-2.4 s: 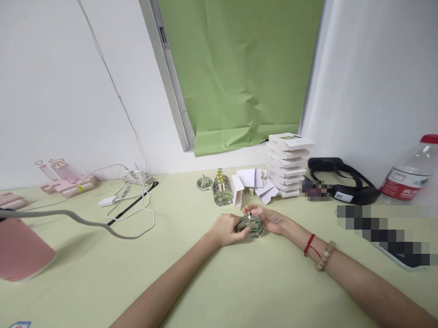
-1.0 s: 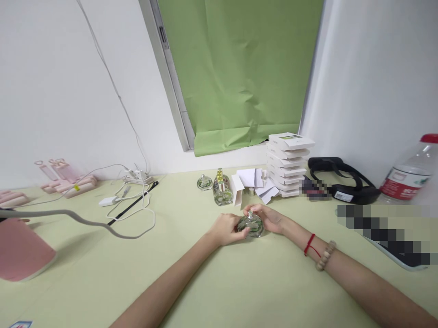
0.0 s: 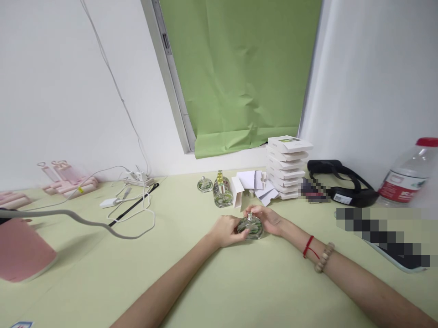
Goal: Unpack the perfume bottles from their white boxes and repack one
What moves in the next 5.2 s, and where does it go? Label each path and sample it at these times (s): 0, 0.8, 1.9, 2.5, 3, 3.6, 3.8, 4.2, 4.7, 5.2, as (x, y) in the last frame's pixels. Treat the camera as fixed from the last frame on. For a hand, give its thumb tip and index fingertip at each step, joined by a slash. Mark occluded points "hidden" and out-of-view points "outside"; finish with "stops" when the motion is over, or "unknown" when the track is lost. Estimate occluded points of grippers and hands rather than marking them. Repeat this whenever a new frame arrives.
left hand: (248, 231)/(234, 234) (248, 231)/(237, 233) (245, 233)/(237, 233) (239, 227)/(242, 211) (245, 239)/(256, 216) stops
right hand: (251, 212)/(249, 213) (248, 205)/(243, 204) (247, 210)/(243, 210) (254, 209)/(250, 197) (252, 210)/(249, 198) (253, 211)/(247, 200) (253, 211)/(248, 201) (251, 211)/(248, 201) (251, 211)/(247, 203) (252, 211)/(249, 207)

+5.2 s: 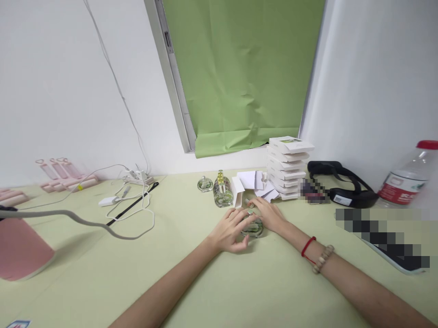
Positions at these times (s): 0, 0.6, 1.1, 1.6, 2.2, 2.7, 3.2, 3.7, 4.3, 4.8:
small silver perfume cap: hidden (253, 208) (252, 207) (252, 209) (254, 208) (256, 203) (258, 196) hidden hidden hidden
left hand: (246, 236)/(257, 217) (245, 235)/(258, 216) (246, 235)/(256, 213) (247, 219)/(253, 210) (250, 217)/(252, 209) (253, 215)/(255, 208) (253, 216)/(249, 206) (258, 217)/(258, 210) (257, 222)/(255, 216) (261, 225)/(257, 215)
right hand: (252, 211)/(249, 207) (252, 211)/(251, 206) (252, 212)/(251, 206) (251, 211)/(251, 207) (250, 211)/(251, 207) (252, 207)/(251, 202) (264, 192)/(254, 189) (253, 205)/(243, 201) (252, 211)/(244, 203) (256, 211)/(247, 208)

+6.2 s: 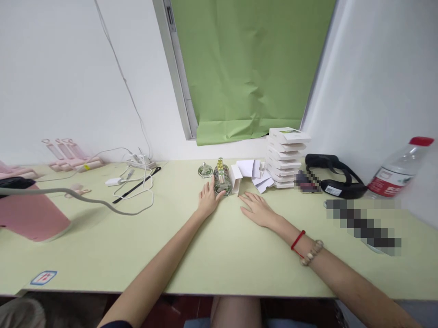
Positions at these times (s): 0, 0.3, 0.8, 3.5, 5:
round glass perfume bottle: (205, 170) (205, 170) (205, 170) (239, 217) (236, 215)
left hand: (223, 190)/(213, 176) (221, 194)/(213, 181) (204, 189)/(206, 181) unknown
right hand: (242, 207)/(240, 196) (241, 208)/(240, 196) (240, 207)/(238, 196) (236, 197)/(235, 196) (237, 203)/(236, 202)

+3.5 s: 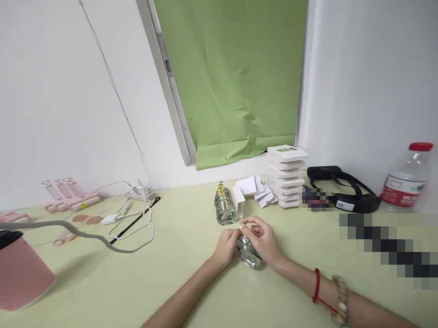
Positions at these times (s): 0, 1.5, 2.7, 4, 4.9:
round glass perfume bottle: (250, 252) (246, 249) (251, 241) (253, 250) (254, 254)
right hand: (243, 226)/(242, 224) (246, 234)/(245, 232) (252, 240)/(244, 223) (252, 233)/(250, 225) (251, 233)/(253, 227)

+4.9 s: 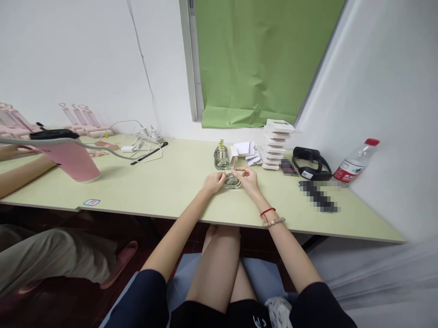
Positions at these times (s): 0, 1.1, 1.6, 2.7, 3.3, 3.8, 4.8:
left hand: (225, 173)/(224, 182) (226, 173)/(224, 182) (225, 173)/(223, 182) (225, 173)/(224, 182) (227, 174)/(227, 181) (234, 178)/(231, 176) (226, 173)/(227, 175)
right hand: (233, 171)/(235, 170) (233, 172)/(231, 171) (233, 173)/(233, 165) (232, 210)/(228, 199) (242, 195)/(238, 195) (248, 193)/(243, 191) (254, 194)/(255, 195)

